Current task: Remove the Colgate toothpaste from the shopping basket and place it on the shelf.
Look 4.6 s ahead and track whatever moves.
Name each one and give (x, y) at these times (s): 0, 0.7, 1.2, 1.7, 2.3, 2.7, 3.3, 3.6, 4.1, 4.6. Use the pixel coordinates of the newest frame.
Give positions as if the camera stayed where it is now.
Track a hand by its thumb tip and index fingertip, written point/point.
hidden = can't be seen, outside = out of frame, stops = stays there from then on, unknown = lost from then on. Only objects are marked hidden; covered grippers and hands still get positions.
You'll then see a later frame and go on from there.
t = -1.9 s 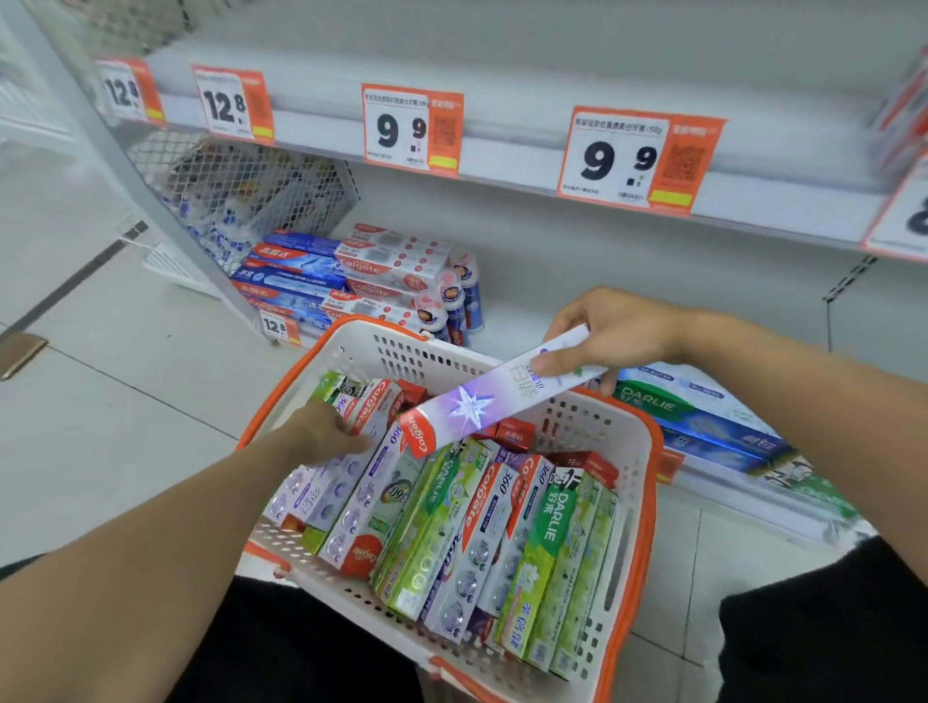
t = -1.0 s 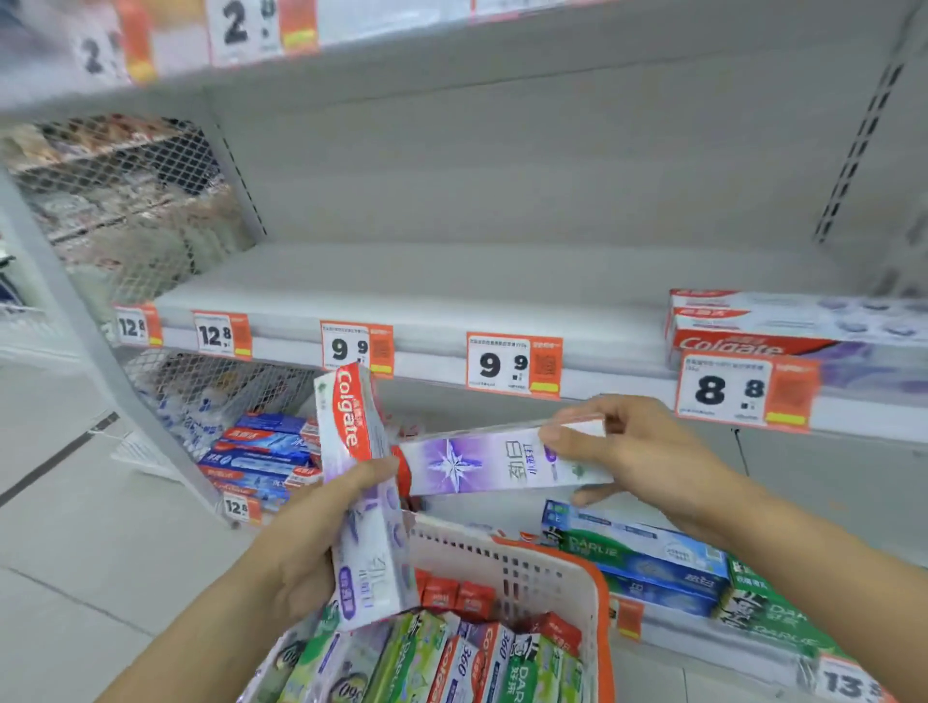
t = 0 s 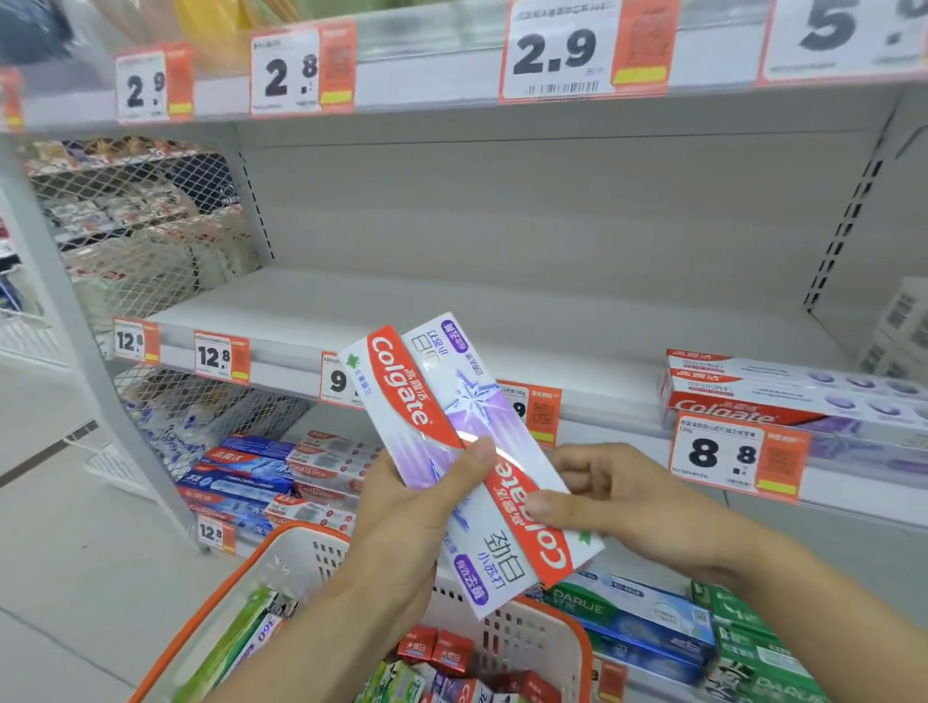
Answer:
purple and white Colgate toothpaste box: (500, 442) (751, 335) (835, 321) (885, 320) stops
purple and white Colgate toothpaste box: (435, 475) (536, 416) (574, 309) (585, 350) (696, 348) (738, 374) (751, 378) (758, 377) (753, 379) (797, 365)
left hand: (490, 455)/(471, 429) (629, 413)/(582, 388) (679, 329)/(606, 297) (638, 321)/(625, 325) (683, 324)/(631, 307) (706, 387)/(685, 331) (689, 387)/(693, 370) (687, 381)/(695, 377) (683, 380)/(687, 380) (665, 384)/(657, 376)
right hand: (520, 507)/(508, 483) (648, 387)/(633, 375) (841, 332)/(918, 266) (853, 345)/(878, 309) (808, 384)/(817, 318) (819, 413)/(820, 320) (827, 413)/(827, 322) (824, 408)/(825, 314) (829, 404)/(833, 313) (739, 367)/(729, 329)

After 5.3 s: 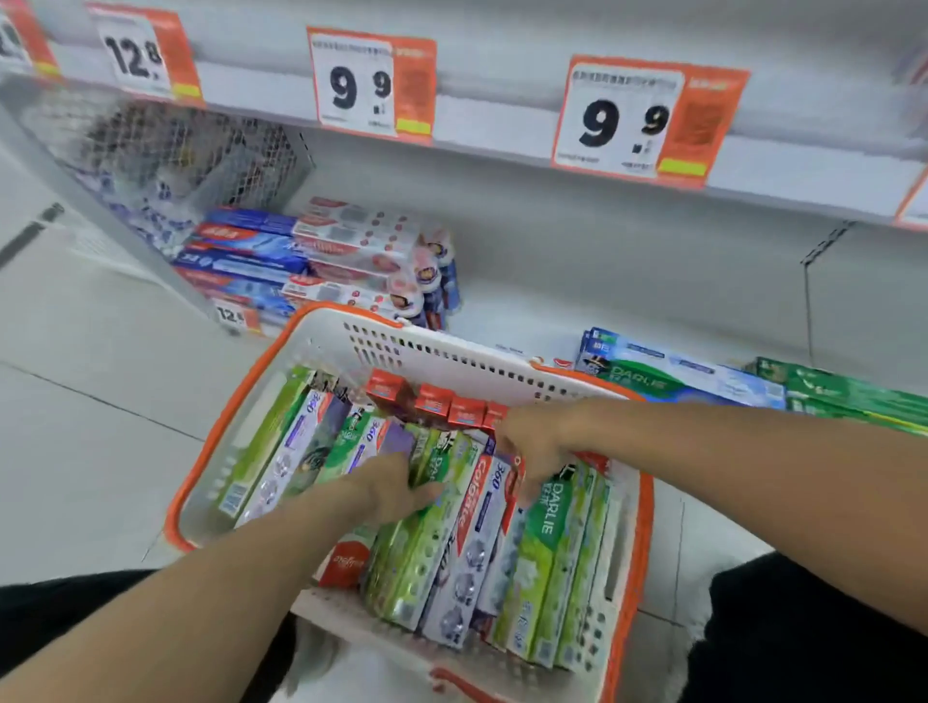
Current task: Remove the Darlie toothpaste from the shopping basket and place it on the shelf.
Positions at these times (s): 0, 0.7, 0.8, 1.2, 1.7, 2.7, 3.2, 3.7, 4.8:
green Darlie toothpaste box: (534, 558) (526, 590) (526, 586) (591, 481) (607, 445) outside (674, 19) outside outside
green Darlie toothpaste box: (432, 529) (413, 535) (410, 534) (461, 495) (538, 474) (559, 176) (400, 28) (458, 95) (686, 32)
left hand: (442, 487)/(403, 493) (442, 468)/(442, 434) (441, 467)/(439, 425) (485, 442)/(508, 403) (516, 405)/(504, 410) outside/(456, 83) outside/(337, 24) (324, 10)/(371, 37) outside
right hand: (517, 507)/(515, 456) (516, 511)/(519, 445) (514, 513)/(512, 442) (552, 413)/(531, 375) (561, 391)/(543, 353) (730, 40)/outside (726, 41)/outside (535, 159)/(547, 55) outside

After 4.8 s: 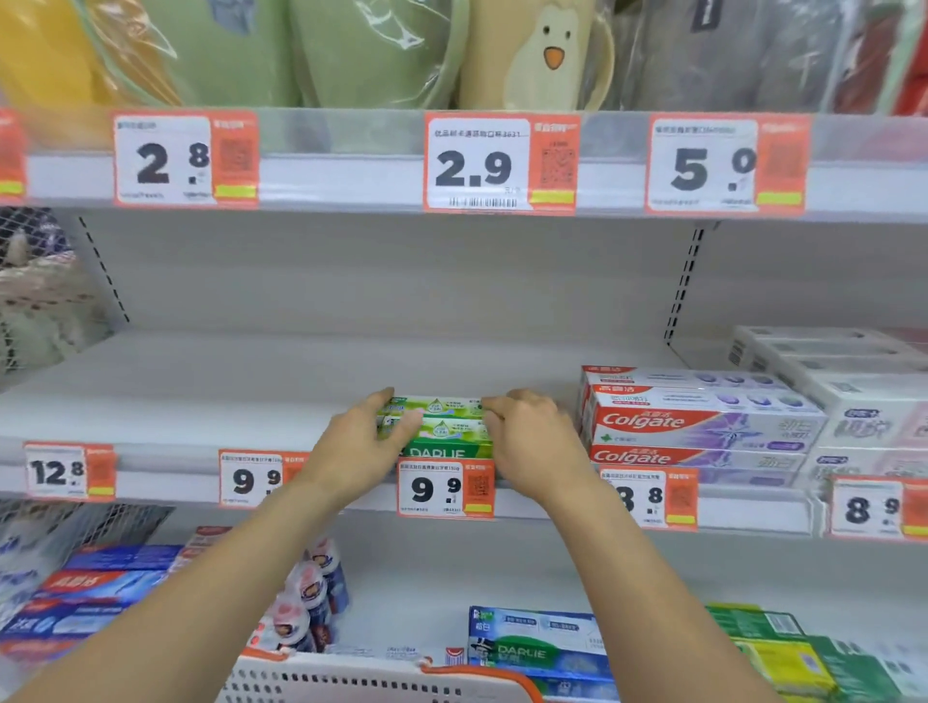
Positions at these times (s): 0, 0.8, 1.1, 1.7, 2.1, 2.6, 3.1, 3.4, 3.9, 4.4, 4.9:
green Darlie toothpaste box: (457, 436) (475, 437) (484, 437) (491, 444) stops
green Darlie toothpaste box: outside outside outside outside outside outside outside outside outside outside (392, 656)
left hand: (420, 413)/(391, 386) (414, 438)/(403, 388) (431, 439)/(416, 390) (390, 639)/(391, 635) outside outside outside outside outside (307, 599)/(344, 623) (383, 587)/(368, 539)
right hand: (491, 416)/(484, 402) (462, 455)/(478, 393) (465, 461)/(487, 397) (417, 621)/(421, 609) outside outside outside outside outside/(406, 693) (402, 588)/(384, 539) (357, 485)/(365, 496)

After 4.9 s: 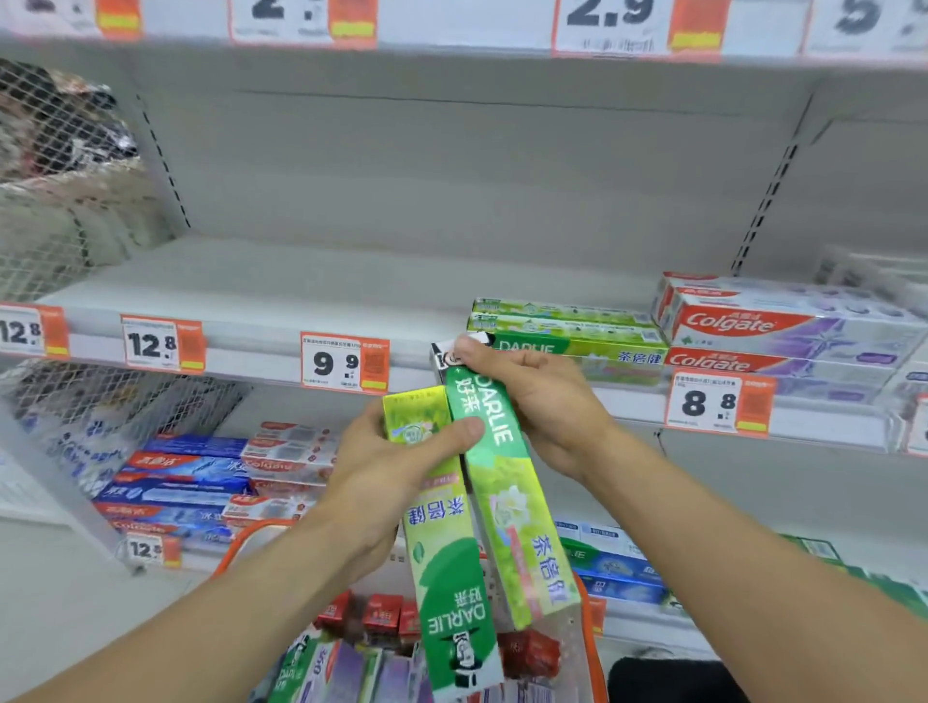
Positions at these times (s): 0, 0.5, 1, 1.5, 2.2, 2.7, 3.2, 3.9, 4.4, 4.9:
green Darlie toothpaste box: (505, 486) (462, 309) (548, 291) stops
green Darlie toothpaste box: (442, 544) (395, 490) (356, 484) (367, 472) (451, 469) (439, 405) (437, 390) (543, 273) (547, 279) (537, 287)
left hand: (482, 440)/(455, 410) (411, 355)/(386, 372) (393, 359)/(366, 375) (368, 349)/(349, 371) (421, 495)/(439, 480) (460, 478)/(456, 434) (406, 367)/(353, 301) (496, 295)/(500, 287) (504, 296)/(501, 309) (467, 271)/(455, 253)
right hand: (454, 351)/(453, 371) (502, 354)/(480, 278) (572, 303)/(538, 284) (423, 498)/(424, 465) (512, 445)/(520, 400) (479, 425)/(468, 405) (497, 448)/(494, 385) (593, 295)/(582, 274) (578, 300)/(574, 282) (562, 286)/(555, 286)

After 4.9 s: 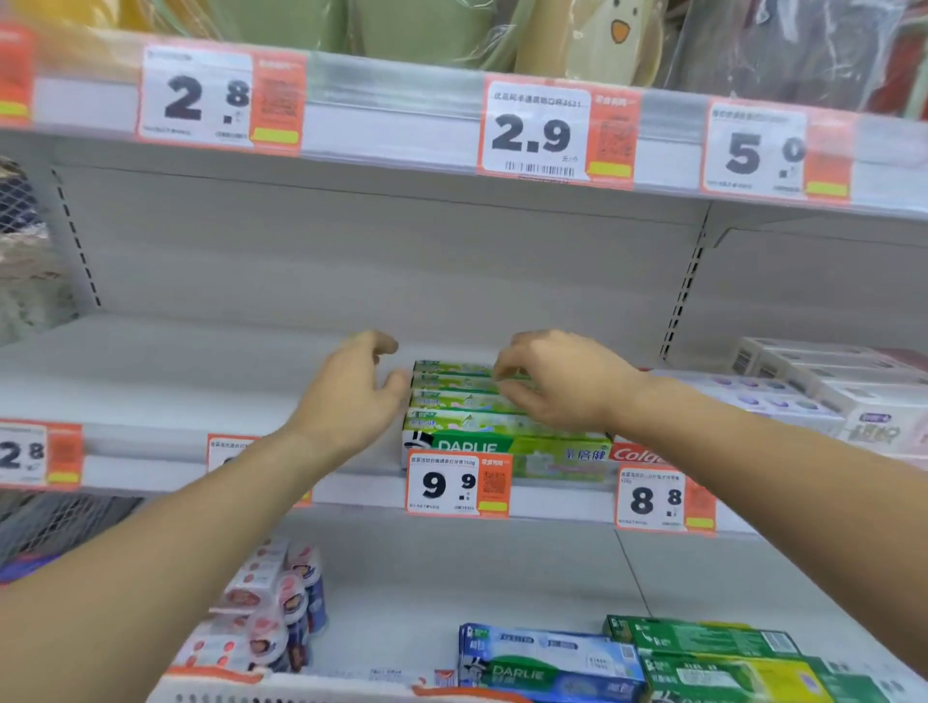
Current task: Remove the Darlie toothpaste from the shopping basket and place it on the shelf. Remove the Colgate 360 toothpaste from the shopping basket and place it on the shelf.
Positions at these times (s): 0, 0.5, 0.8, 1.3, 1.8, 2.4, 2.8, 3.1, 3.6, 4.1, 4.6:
Colgate 360 box with purple label: hidden outside outside outside outside outside (233, 685) outside (84, 614) outside outside
left hand: (403, 364)/(392, 344) outside outside outside outside (197, 601)/(207, 643) (145, 632)/(146, 644) (144, 694)/(172, 655) (17, 565)/(66, 549) outside outside
right hand: (502, 380)/(496, 379) outside outside outside outside outside/(350, 702) (298, 650)/(316, 598) (170, 625)/(196, 605) outside/(74, 690) outside/(38, 325) outside

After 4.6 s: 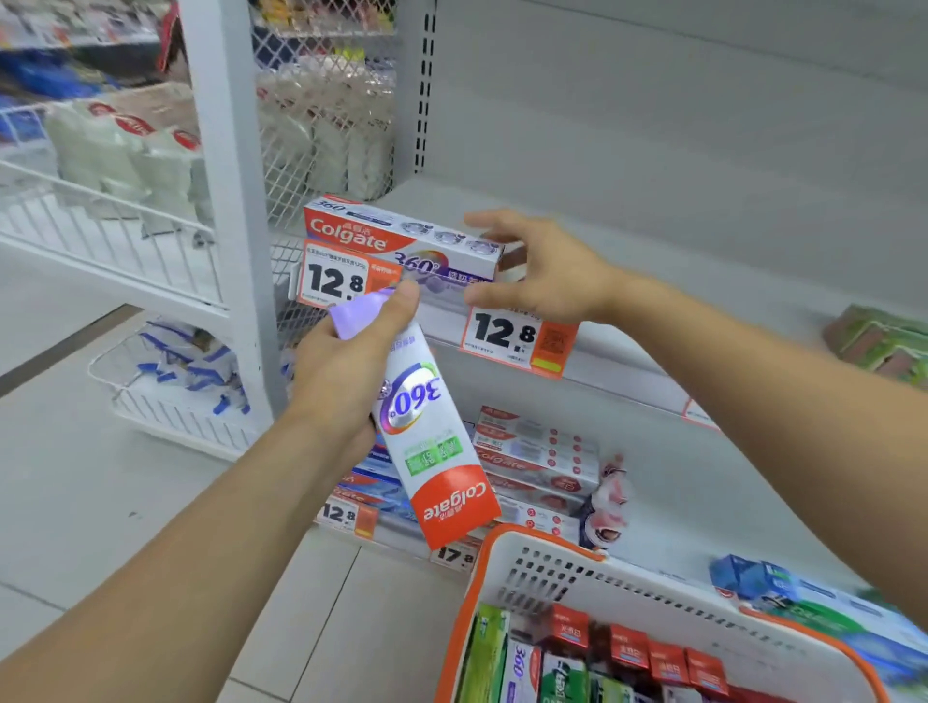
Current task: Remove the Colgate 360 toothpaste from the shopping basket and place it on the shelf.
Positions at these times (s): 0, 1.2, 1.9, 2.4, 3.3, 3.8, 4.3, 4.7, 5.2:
Colgate 360 box with green label: (413, 416) (869, 533) (772, 508) (711, 411) (585, 315) stops
green Darlie toothpaste box: (564, 681) (564, 681) (564, 681) (564, 681) (564, 681) (564, 681) (564, 681) (564, 681) outside
green Darlie toothpaste box: (486, 655) (486, 655) (486, 655) (486, 655) (486, 655) (486, 655) (486, 655) (486, 655) outside
left hand: (418, 283)/(407, 306) (871, 604)/(800, 564) (739, 553)/(707, 519) (637, 352)/(629, 289) (506, 301)/(513, 248) (585, 317)/(581, 290) (558, 691)/(560, 621) outside/(531, 628) (534, 688)/(532, 615)
right hand: (466, 291)/(468, 225) (886, 487)/outside (883, 448)/(868, 448) (835, 495)/(816, 424) (681, 349)/(688, 312) (739, 466)/(751, 469) outside/(635, 698) outside/(588, 643) outside/(611, 647)

